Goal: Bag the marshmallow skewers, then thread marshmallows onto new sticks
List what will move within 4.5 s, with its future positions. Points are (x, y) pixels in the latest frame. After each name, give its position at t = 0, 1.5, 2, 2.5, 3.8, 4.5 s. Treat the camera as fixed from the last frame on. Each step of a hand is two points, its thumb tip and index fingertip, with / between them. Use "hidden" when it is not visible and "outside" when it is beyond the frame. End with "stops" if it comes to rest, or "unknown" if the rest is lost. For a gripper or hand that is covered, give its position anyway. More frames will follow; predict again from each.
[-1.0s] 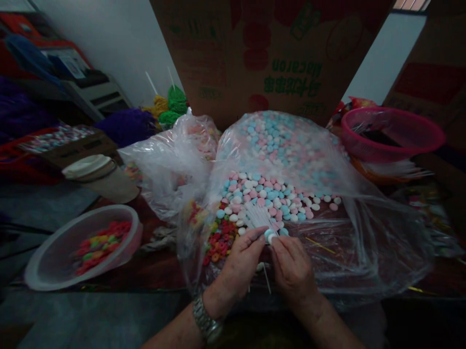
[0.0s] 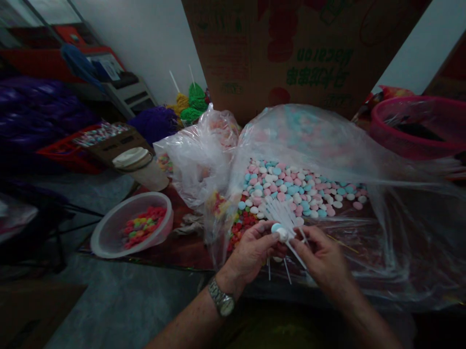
white skewer stick: (298, 257) (305, 232) (292, 254) (294, 250) (294, 251) (285, 245)
white marshmallow: (282, 235) (289, 243) (276, 233) (272, 230) (272, 228) (279, 239)
blue marshmallow: (277, 229) (286, 241) hidden hidden hidden (275, 236)
left hand: (282, 236)/(281, 229) (296, 253)/(292, 241) (281, 238)/(275, 231) (279, 235)/(273, 226) (278, 232)/(273, 225) (276, 247)/(281, 232)
right hand: (299, 235)/(296, 235) (294, 239)/(288, 236) (308, 270)/(295, 257) (309, 268)/(298, 255) (301, 263)/(288, 244) (300, 263)/(286, 259)

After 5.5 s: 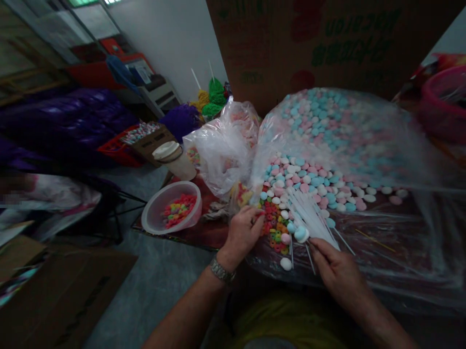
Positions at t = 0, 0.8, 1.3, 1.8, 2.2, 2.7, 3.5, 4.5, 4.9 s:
white skewer stick: (306, 240) (300, 238) (300, 233) (302, 240) (307, 254) (299, 251) (347, 199) (337, 219) (333, 218)
white marshmallow: (304, 237) (296, 234) (299, 230) (299, 236) (305, 250) (297, 247) (346, 199) (338, 221) (334, 220)
blue marshmallow: (300, 233) (292, 230) (296, 228) (296, 232) (302, 246) (294, 243) (345, 195) (337, 214) (333, 214)
red gummy ring: hidden (285, 225) hidden hidden hidden (290, 239) (342, 191) (337, 207) (333, 206)
left hand: (268, 221)/(270, 221) (287, 223)/(284, 221) (294, 224)/(289, 220) (278, 250)/(280, 249) (280, 245)/(281, 243) (290, 242)/(290, 239) (286, 218)/(284, 211) (307, 213)/(302, 208) (309, 220)/(302, 211)
right hand: (311, 250)/(302, 247) (308, 250)/(300, 251) (303, 241)/(295, 241) (305, 249)/(299, 253) (315, 263)/(306, 265) (310, 264)/(302, 268) (328, 206)/(326, 209) (324, 224)/(320, 224) (318, 221)/(317, 222)

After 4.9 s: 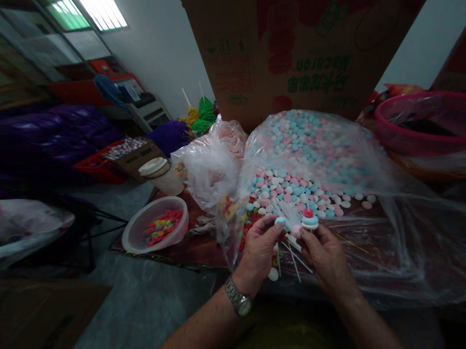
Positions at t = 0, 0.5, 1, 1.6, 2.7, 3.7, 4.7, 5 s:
white skewer stick: (309, 224) (300, 221) (302, 252) (293, 251) (289, 254) (291, 260) (250, 220) (259, 231)
white marshmallow: (310, 226) (300, 223) (304, 255) (296, 255) (290, 256) (294, 263) hidden hidden
blue marshmallow: (309, 220) (300, 217) (301, 250) (293, 250) (288, 250) (290, 259) hidden hidden
red gummy ring: (309, 213) (299, 211) (295, 245) (288, 245) hidden (287, 255) hidden hidden
blue marshmallow: (280, 222) (286, 226) (271, 223) (275, 228) (286, 242) (280, 249) hidden hidden
pink marshmallow: (297, 231) (291, 231) (275, 226) (280, 233) hidden (284, 252) hidden hidden
left hand: (288, 228)/(283, 220) (291, 234)/(291, 223) (279, 225)/(276, 221) (279, 237)/(281, 226) (289, 231)/(290, 238) (247, 240)/(251, 237) unknown
right hand: (296, 228)/(297, 230) (291, 232)/(291, 223) (309, 260)/(302, 262) (304, 267)/(299, 274) (291, 262)/(284, 267) (296, 267)/(293, 274) (215, 253)/(213, 248) unknown

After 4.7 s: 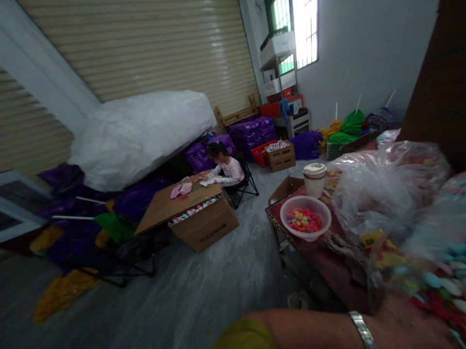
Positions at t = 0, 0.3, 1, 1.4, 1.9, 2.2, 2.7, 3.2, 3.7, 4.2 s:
white skewer stick: (453, 294) outside outside outside outside outside outside outside hidden outside

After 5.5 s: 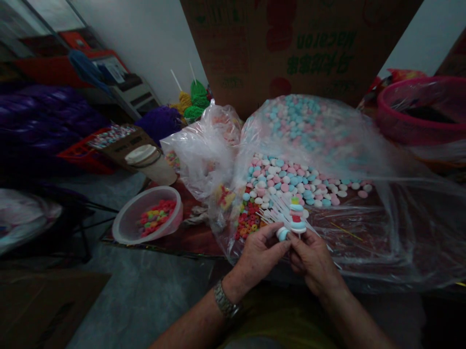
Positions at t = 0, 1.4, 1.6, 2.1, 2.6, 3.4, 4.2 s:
white skewer stick: (297, 218) (291, 252) (285, 251) (275, 248) (284, 242) (400, 230) (400, 230)
white marshmallow: (299, 230) (301, 264) (293, 264) (283, 260) (294, 253) (405, 239) (405, 239)
blue marshmallow: (298, 225) (298, 259) (289, 259) (280, 255) (291, 248) (403, 235) (403, 235)
red gummy ring: (296, 218) (293, 255) (286, 254) (277, 251) (288, 244) (400, 230) (400, 230)
blue marshmallow: (296, 207) (285, 246) (281, 245) (271, 241) (283, 238) (398, 223) (398, 223)
pink marshmallow: (296, 213) (290, 251) (283, 250) (274, 246) (285, 241) (399, 226) (399, 226)
yellow-green gummy ring: (296, 201) (280, 242) (277, 240) (268, 236) (323, 229) (395, 219) (395, 219)
white marshmallow: (285, 236) (275, 235) (273, 235) (265, 232) (278, 230) (394, 215) (394, 215)
blue marshmallow: (281, 232) (272, 231) (271, 231) (262, 228) (310, 222) (391, 212) (391, 212)
left hand: (292, 242)/(293, 227) (272, 243)/(278, 229) (271, 244)/(278, 228) (266, 214)/(270, 219) (280, 216)/(279, 217) (281, 233)/(281, 239) (325, 204)/(326, 201)
right hand: (288, 231)/(287, 233) (308, 276)/(301, 284) (300, 274)/(292, 282) (287, 264)/(286, 282) (304, 256)/(294, 261) (310, 220)/(305, 221) (361, 203)/(353, 205)

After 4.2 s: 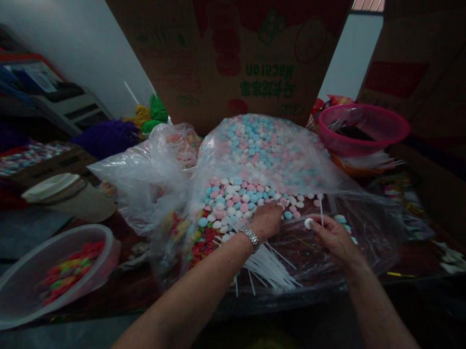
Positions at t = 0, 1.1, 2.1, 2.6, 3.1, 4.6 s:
white skewer stick: (321, 211) hidden (269, 267) (268, 256) (258, 262) (241, 267)
white marshmallow: (309, 223) (247, 246) (253, 254) (267, 254) (258, 260) (240, 265)
left hand: (284, 223)/(284, 219) (256, 252)/(257, 242) (249, 263)/(254, 248) (239, 257)/(239, 233) (210, 247)/(213, 246) (204, 259)/(209, 253)

